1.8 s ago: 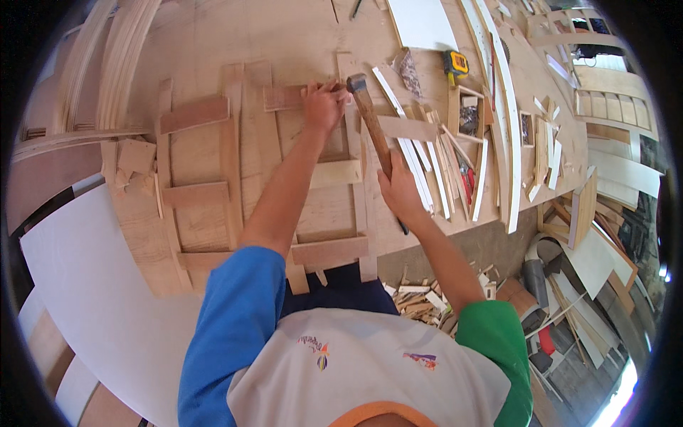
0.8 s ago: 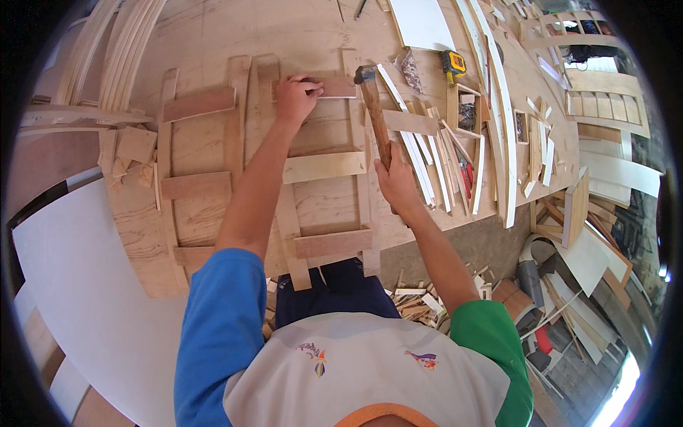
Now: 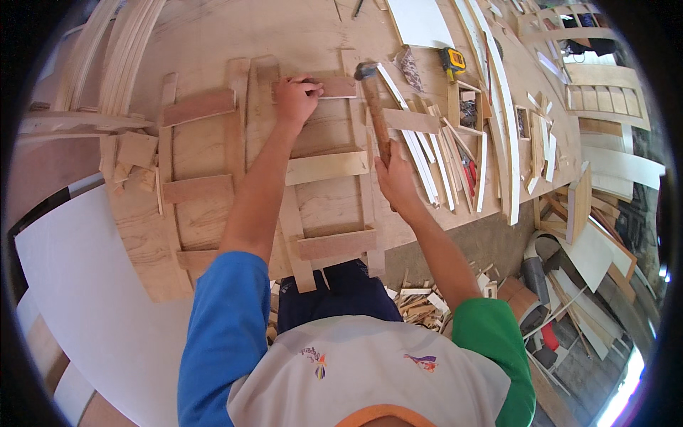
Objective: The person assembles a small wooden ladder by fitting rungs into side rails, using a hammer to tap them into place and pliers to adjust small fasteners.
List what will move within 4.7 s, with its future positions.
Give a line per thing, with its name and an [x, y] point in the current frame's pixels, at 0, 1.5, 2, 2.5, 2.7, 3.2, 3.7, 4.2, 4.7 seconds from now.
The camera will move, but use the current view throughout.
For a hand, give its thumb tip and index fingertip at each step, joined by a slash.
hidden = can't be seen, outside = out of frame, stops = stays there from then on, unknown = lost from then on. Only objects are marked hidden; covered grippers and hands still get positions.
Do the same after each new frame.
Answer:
wooden-handled claw hammer: [378, 122] [385, 120] [418, 145] [397, 139] [377, 126] [377, 120] [400, 127] [410, 146] [409, 147]
left hand: [320, 89]/[320, 84] [318, 90]/[318, 84] [310, 108]/[311, 82] [327, 96]/[328, 78] [302, 95]/[301, 84] [297, 95]/[297, 89] [297, 100]/[296, 87] [293, 131]/[262, 113] [285, 131]/[261, 107]
right hand: [378, 158]/[389, 141] [380, 164]/[393, 147] [402, 176]/[410, 172] [392, 176]/[403, 164] [379, 162]/[388, 149] [378, 158]/[389, 142] [393, 164]/[405, 153] [407, 177]/[420, 162] [353, 142]/[373, 132]

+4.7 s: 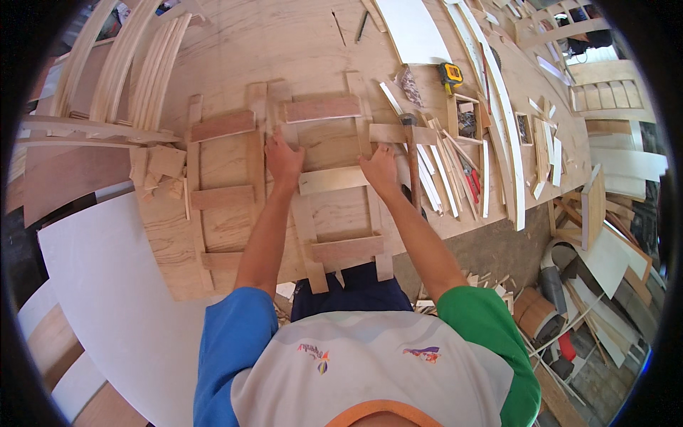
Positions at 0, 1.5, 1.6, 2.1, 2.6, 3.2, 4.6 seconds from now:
wooden-handled claw hammer: [413, 160] [420, 160] [420, 159] [427, 153] [427, 166] [443, 158] [401, 137]
small wooden ladder with pale middle rung: [332, 179] [318, 181] [318, 181] [320, 179] [321, 180] [321, 180] [316, 187]
short flat wooden slat: [401, 135] [399, 125] [401, 118] [407, 108] [430, 106] stops
left hand: [300, 148]/[279, 127] [279, 151]/[261, 134] [278, 150]/[261, 133] [299, 163]/[283, 144] [397, 155]/[383, 137] [411, 129]/[403, 115] [260, 121]/[255, 123]
right hand: [362, 157]/[380, 147] [380, 151]/[379, 131] [386, 146]/[382, 127] [417, 170]/[437, 152] [425, 191]/[437, 172] [441, 182]/[451, 163] [348, 102]/[350, 105]

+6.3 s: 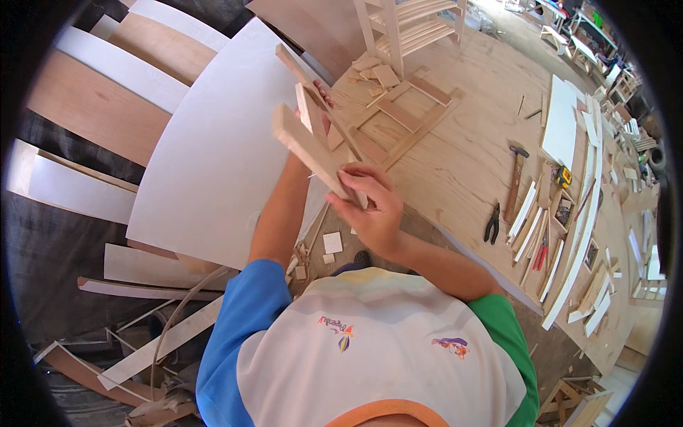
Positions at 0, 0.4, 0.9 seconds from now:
small wooden ladder with pale middle rung: [318, 133] [354, 141] [380, 142]
left hand: [298, 105]/[319, 81] [311, 89]/[324, 77] [329, 82]/[343, 71]
right hand: [336, 194]/[345, 174] [378, 156]/[384, 136] [411, 147]/[420, 127]

